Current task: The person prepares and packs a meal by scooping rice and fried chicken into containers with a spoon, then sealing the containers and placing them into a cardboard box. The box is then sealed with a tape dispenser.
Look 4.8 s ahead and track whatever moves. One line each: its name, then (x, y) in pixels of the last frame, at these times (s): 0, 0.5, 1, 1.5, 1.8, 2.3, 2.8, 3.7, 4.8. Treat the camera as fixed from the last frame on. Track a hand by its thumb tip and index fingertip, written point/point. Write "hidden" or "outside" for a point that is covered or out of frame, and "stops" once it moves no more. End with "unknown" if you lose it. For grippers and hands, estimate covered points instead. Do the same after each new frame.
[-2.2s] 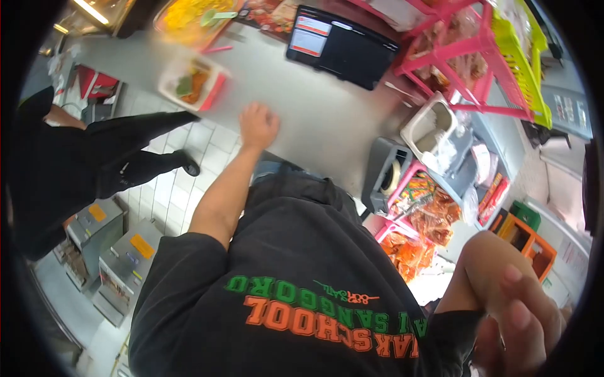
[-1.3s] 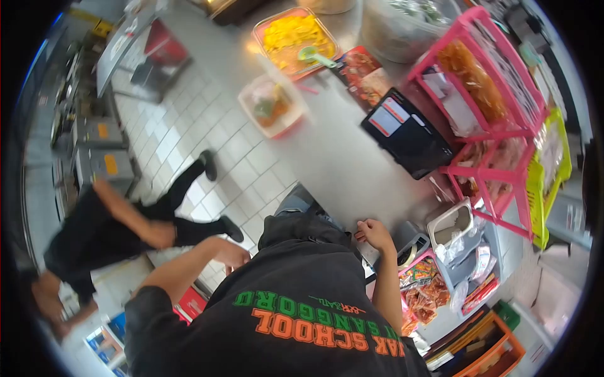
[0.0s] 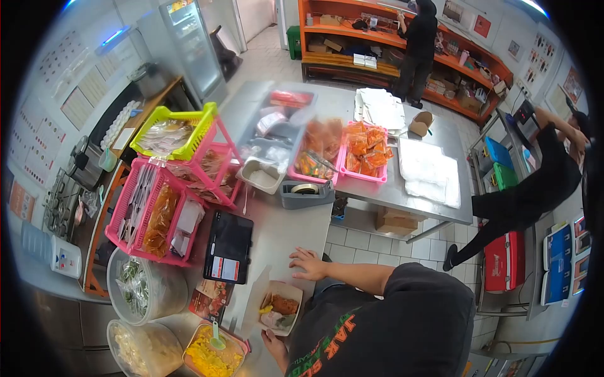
red and white takeaway box: (278, 308) (278, 284) (279, 284) (271, 295) stops
pink pen: (245, 331) (247, 329) (248, 327) (256, 327) (279, 294) (414, 190) (388, 191) (323, 192) (295, 216)
paper receipt: hidden hidden hidden (522, 123) (522, 123) (522, 123) (440, 130) (338, 194) (278, 236)
left hand: (266, 332)/(263, 329) (249, 324)/(235, 322) (252, 329)/(246, 325) (262, 329)/(259, 326) (285, 303)/(275, 298) (307, 310)/(306, 310) (335, 273)/(330, 273) (346, 227)/(327, 219) (302, 241)/(281, 244)
right hand: (295, 277)/(293, 268) (302, 271)/(298, 260) (301, 269)/(299, 260) (293, 288)/(287, 271) (286, 298)/(274, 292) (413, 179)/(407, 176) (426, 166)/(428, 174) (330, 209)/(322, 203) (290, 222)/(293, 228)

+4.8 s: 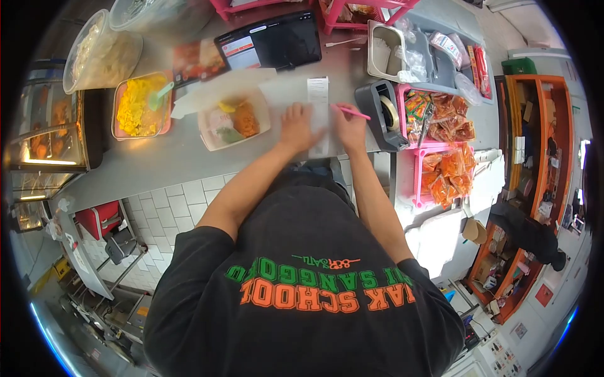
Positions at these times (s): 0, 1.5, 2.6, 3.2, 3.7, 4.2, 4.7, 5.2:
red and white takeaway box: (234, 120) (234, 120) (236, 123) (246, 123) (256, 111) stops
pink pen: (352, 112) (342, 126) (343, 111) hidden hidden hidden hidden hidden
green plastic scoop: (159, 96) (159, 96) (159, 96) (159, 96) (158, 98) (138, 101) (129, 100) (156, 123)
left hand: (324, 130)/(309, 106) (322, 144)/(307, 100) (282, 160)/(268, 140) (232, 183)/(231, 162) (167, 144)/(149, 139) (169, 141)/(144, 134) (170, 142)/(145, 138) (167, 142)/(143, 140)
right hand: (342, 108)/(336, 114) (327, 125)/(328, 127) (333, 111)/(335, 110) (236, 97)/(238, 94) (158, 101)/(159, 90) (137, 110)/(141, 107) (129, 113)/(132, 110) (147, 125)/(148, 121)

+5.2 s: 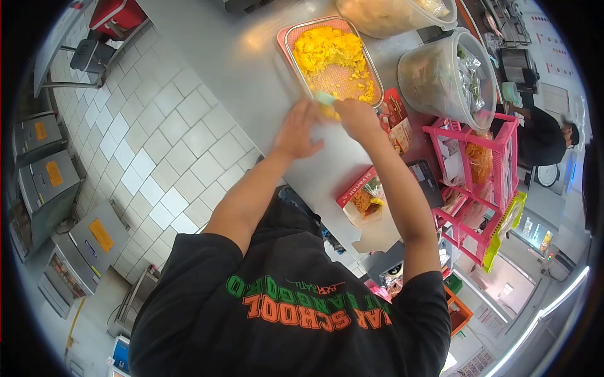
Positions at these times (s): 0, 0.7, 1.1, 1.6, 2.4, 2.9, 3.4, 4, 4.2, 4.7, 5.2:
red and white takeaway box: (366, 200) (366, 200) (366, 200) (366, 200) (366, 200) (332, 187) (334, 194) (360, 209) (357, 200) (362, 201) (364, 208)
green plastic scoop: (327, 101) (370, 117) (396, 208) (400, 200) (336, 101) stops
left hand: (323, 140)/(314, 102) (323, 141)/(316, 102) (326, 142)/(320, 103) (325, 143)/(315, 105) (323, 146)/(318, 111) (315, 153)/(314, 126) (334, 205)/(331, 172) (363, 226)/(362, 204) (364, 212)/(356, 197) (361, 221)/(386, 196) (355, 229)/(388, 208)
right hand: (338, 110)/(341, 106) (380, 136)/(374, 136) (396, 221)/(394, 217) (392, 223)/(397, 213) (417, 233)/(424, 227) (353, 197)/(379, 192) (354, 223)/(349, 222) (370, 241)/(387, 235) (375, 229)/(383, 222) (381, 217)/(392, 211) (384, 223)/(395, 219)

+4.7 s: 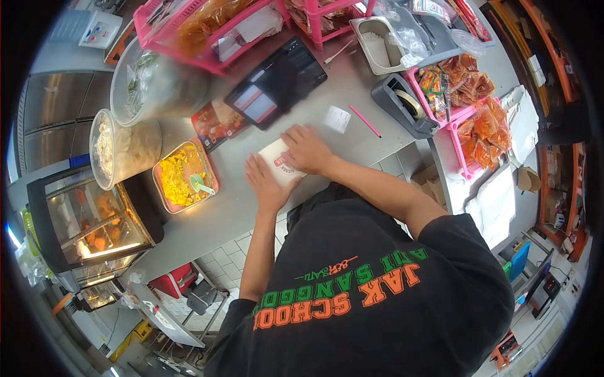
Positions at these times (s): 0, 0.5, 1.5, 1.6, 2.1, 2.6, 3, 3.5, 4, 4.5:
left hand: (294, 175)/(256, 155) (303, 183)/(271, 151) (298, 185)/(270, 154) (298, 186)/(267, 152) (298, 188)/(267, 152) (297, 176)/(265, 152) (301, 181)/(282, 153) (299, 179)/(278, 154) (297, 176)/(280, 154) (286, 166)/(267, 144)
right hand: (286, 155)/(284, 136) (291, 154)/(289, 137) (413, 140)/(415, 142) (423, 137)/(422, 141) (428, 146)/(421, 148) (406, 166)/(411, 166) (309, 171)/(312, 173) (305, 170)/(309, 171) (296, 169)/(304, 171) (303, 170)/(308, 169)

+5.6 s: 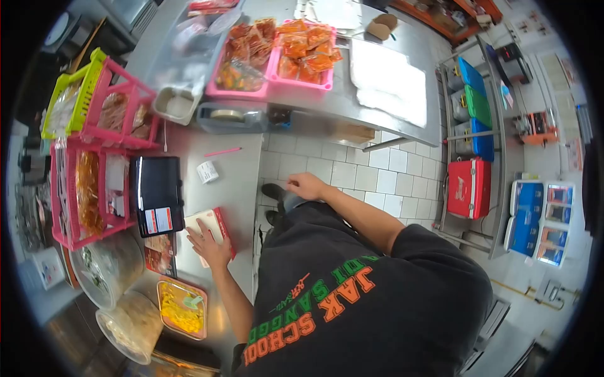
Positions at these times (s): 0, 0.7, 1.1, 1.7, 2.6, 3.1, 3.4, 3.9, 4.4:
clear plastic bag: hidden (385, 83) (382, 79) (388, 85) (404, 274) (402, 259) (404, 277) (410, 262) (393, 268)
left hand: (226, 237)/(197, 221) (304, 200)/(284, 188) (347, 200)/(330, 194) (364, 223)/(352, 228) (413, 295)/(409, 284) (398, 279)/(399, 270) (401, 275)/(398, 268) (411, 270)/(410, 265) (369, 296)/(375, 297)
right hand: (288, 187)/(289, 185) (386, 77)/(385, 76) (387, 86)/(392, 81) (400, 55)/(396, 54) (405, 235)/(389, 238) (394, 233)/(389, 227) (405, 264)/(400, 261) (399, 252)/(399, 252) (402, 241)/(403, 235)

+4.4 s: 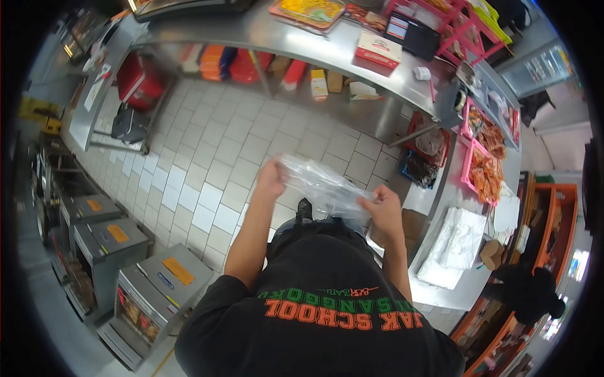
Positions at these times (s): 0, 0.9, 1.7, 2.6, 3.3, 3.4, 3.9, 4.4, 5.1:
red and white takeaway box: (377, 51) (377, 51) (377, 51) (407, 10) (374, 34) (379, 48) (373, 58) (383, 56) (387, 62)
clear plastic bag: (323, 187) (389, 143) (392, 51) (388, 46) (376, 31) (384, 31) (377, 35) (389, 56) (383, 45)
left hand: (283, 154)/(280, 162) (364, 150)/(358, 142) (369, 71)/(366, 69) (363, 39)/(360, 40) (358, 25)/(365, 29) (356, 22)/(363, 24) (363, 14)/(372, 12) (367, 46)/(369, 57) (362, 19)/(365, 19)
right hand: (366, 198)/(374, 199) (441, 145)/(436, 127) (401, 30)/(398, 31) (404, 9)/(422, 1) (376, 46)/(388, 21) (382, 57)/(387, 33) (377, 59)/(379, 53) (382, 58)/(385, 44) (385, 65)/(385, 48)

